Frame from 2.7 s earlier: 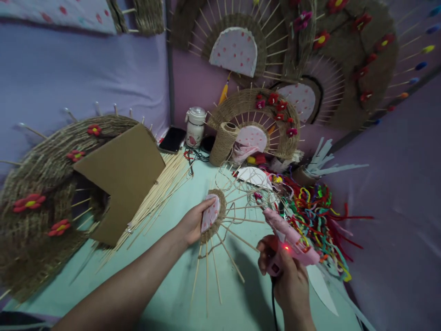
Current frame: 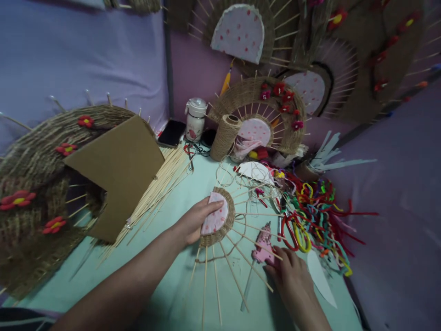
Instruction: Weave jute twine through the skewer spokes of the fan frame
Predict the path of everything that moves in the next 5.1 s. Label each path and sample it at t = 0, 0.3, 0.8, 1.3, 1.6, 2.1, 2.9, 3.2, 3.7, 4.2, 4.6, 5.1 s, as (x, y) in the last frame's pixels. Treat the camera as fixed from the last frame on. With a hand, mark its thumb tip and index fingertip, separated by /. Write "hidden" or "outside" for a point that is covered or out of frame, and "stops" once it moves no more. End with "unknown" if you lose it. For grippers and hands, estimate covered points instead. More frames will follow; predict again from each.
small fan frame with skewer spokes: (223, 224) (227, 234) (227, 233) (228, 233) (227, 233) (222, 225) (225, 231) (227, 235) (225, 230) (216, 216) (217, 217) (223, 224)
pink hot glue gun: (265, 248) (263, 253) (263, 253) (263, 253) (263, 253) (263, 253) (263, 253) (263, 253) (263, 253) (268, 251) (297, 252) (278, 244)
loose strand of jute twine: (245, 215) (250, 220) (253, 226) (256, 225) (258, 222) (279, 223) (267, 219) (260, 221) (264, 220) (248, 206) stops
left hand: (224, 204)/(224, 201) (232, 213)/(233, 208) (233, 211)/(232, 209) (233, 213)/(232, 209) (233, 214)/(232, 209) (229, 207)/(227, 204) (233, 214)/(231, 211) (235, 217)/(233, 211) (230, 211)/(227, 206) (220, 199)/(218, 194) (220, 199)/(218, 196) (227, 208)/(225, 205)
right hand: (269, 258)/(273, 248) (258, 235)/(252, 223) (255, 230)/(255, 235) (258, 227)/(257, 233) (259, 226)/(258, 229) (286, 226)/(290, 219) (266, 217)/(266, 218) (254, 217)/(253, 219) (268, 220)/(265, 222) (268, 269)/(275, 253) (296, 261)/(293, 254) (274, 256)/(265, 259)

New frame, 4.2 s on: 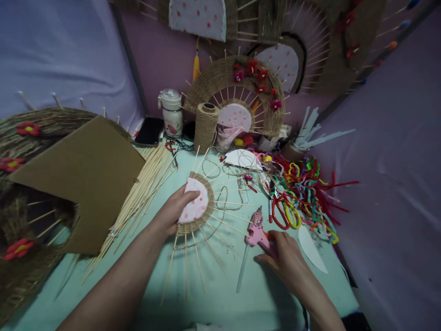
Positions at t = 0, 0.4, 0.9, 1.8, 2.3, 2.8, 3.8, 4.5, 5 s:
small fan frame with skewer spokes: (201, 211) (202, 211) (208, 217) (208, 217) (204, 212) (204, 213) (212, 221) (214, 226) (215, 231)
pink hot glue gun: (258, 235) (284, 232) (262, 228) (259, 227) (284, 226) (266, 241) (267, 235) stops
loose strand of jute twine: (223, 193) (223, 193) (223, 193) (223, 193) (223, 193) (223, 193) (239, 211) (242, 210) (240, 214)
left hand: (202, 193)/(201, 188) (203, 194)/(202, 190) (211, 201)/(210, 198) (209, 201)/(210, 196) (205, 195)/(204, 192) (203, 197)/(205, 196) (212, 203)/(213, 198) (215, 207)/(215, 202) (218, 213)/(221, 208)
right hand: (260, 251)/(267, 236) (284, 240)/(282, 234) (260, 240)/(254, 244) (258, 238)/(253, 248) (280, 235)/(277, 249) (271, 248)/(274, 235) (244, 226)/(240, 219) (246, 218)/(245, 210) (242, 214)/(240, 215)

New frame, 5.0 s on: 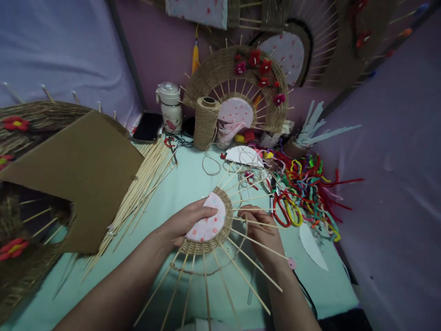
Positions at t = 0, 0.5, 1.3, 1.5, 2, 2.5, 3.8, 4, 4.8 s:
small fan frame with skewer spokes: (216, 230) (216, 230) (212, 226) (211, 223) (211, 222) (209, 214) (200, 206) stops
pink hot glue gun: (267, 239) (267, 239) (267, 239) (267, 239) (267, 239) (266, 240) (255, 218) stops
loose strand of jute twine: (241, 212) (243, 214) (247, 208) (245, 205) (238, 207) (227, 205) stops
left hand: (219, 211)/(221, 206) (218, 211)/(220, 206) (213, 201)/(214, 205) (213, 199)/(215, 199) (213, 197)/(218, 196) (207, 192)/(209, 190) (205, 189)/(221, 201) stops
right hand: (243, 212)/(241, 213) (246, 213)/(243, 215) (252, 206)/(250, 207) (252, 208)/(250, 206) (236, 216)/(230, 210) (269, 254)/(272, 237) (247, 225)/(236, 219) (245, 224)/(235, 220) (245, 224)/(237, 215)

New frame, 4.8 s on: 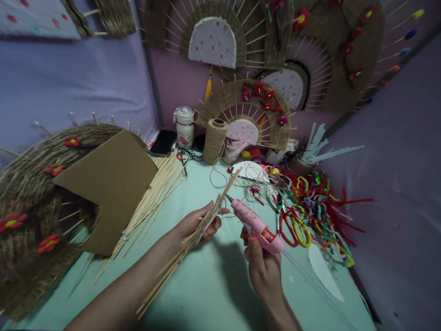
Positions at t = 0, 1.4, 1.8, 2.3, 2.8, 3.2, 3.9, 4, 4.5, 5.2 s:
small fan frame with skewer spokes: (209, 218) hidden (218, 237) (219, 241) (220, 241) (220, 239) (221, 241) (221, 241) (220, 239) (222, 246)
pink hot glue gun: (256, 230) (271, 253) (264, 256) stops
loose strand of jute twine: (233, 215) (233, 215) (233, 215) (246, 229) (248, 225) (247, 224) (249, 223) (250, 223) (267, 216) (268, 219)
right hand: (250, 237)/(242, 228) (276, 260)/(274, 250) (258, 238)/(252, 224) (250, 224)/(249, 230) (251, 221)/(252, 228) (249, 221)/(250, 226) (250, 220)/(254, 222) (252, 221)/(258, 219) (279, 222)/(282, 217) (275, 218)/(278, 217)

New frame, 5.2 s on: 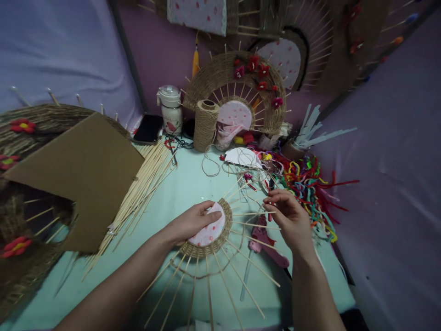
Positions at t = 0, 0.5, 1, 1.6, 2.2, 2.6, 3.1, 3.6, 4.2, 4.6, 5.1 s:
small fan frame with skewer spokes: (215, 234) (216, 237) (216, 234) (214, 228) (213, 229) (214, 228) (214, 228) (214, 229) (207, 221) (200, 220) (198, 217)
pink hot glue gun: (261, 240) (261, 240) (261, 240) (261, 240) (261, 240) (261, 240) (261, 240) (261, 240) (261, 240) (264, 240) (277, 235)
loose strand of jute twine: (260, 206) (246, 206) (246, 206) (242, 213) (241, 212) (242, 212) (241, 213) (241, 214) (233, 203) stops
left hand: (223, 212)/(221, 214) (224, 215)/(219, 214) (222, 211)/(217, 211) (218, 206)/(213, 204) (219, 207)/(214, 206) (219, 207)/(214, 205) (220, 208)/(215, 207) (220, 209)/(215, 208) (209, 201)/(207, 197) (203, 200)/(200, 192) (201, 199)/(197, 190)
right hand: (267, 204)/(271, 202) (248, 204)/(252, 201) (251, 203)/(253, 202) (248, 219)/(243, 214) (248, 223)/(243, 212) (247, 220)/(242, 213) (243, 221)/(240, 217) (243, 221)/(240, 216) (270, 224)/(268, 220) (271, 250)/(275, 239) (278, 242)/(280, 233)

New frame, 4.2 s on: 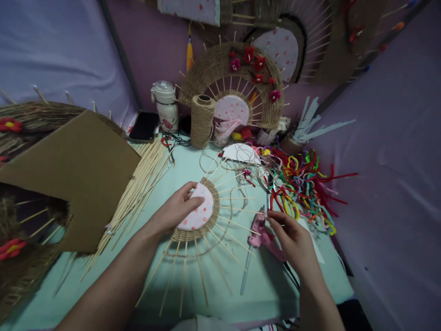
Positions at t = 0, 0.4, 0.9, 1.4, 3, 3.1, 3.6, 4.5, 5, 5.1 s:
small fan frame with skewer spokes: (205, 218) (198, 217) (196, 215) (196, 214) (202, 226) stops
pink hot glue gun: (260, 235) (261, 235) (275, 229) (274, 226) (261, 231) (262, 232) (259, 232) stops
left hand: (207, 198)/(205, 194) (200, 197)/(197, 189) (198, 196)/(194, 187) (200, 195)/(195, 188) (205, 206)/(202, 196) stops
right hand: (269, 219)/(267, 215) (270, 245)/(274, 234) (277, 236)/(279, 228) (277, 235)/(280, 226) (256, 244)/(248, 237) (256, 246)/(247, 239) (255, 244)/(247, 236) (255, 241)/(248, 246) stops

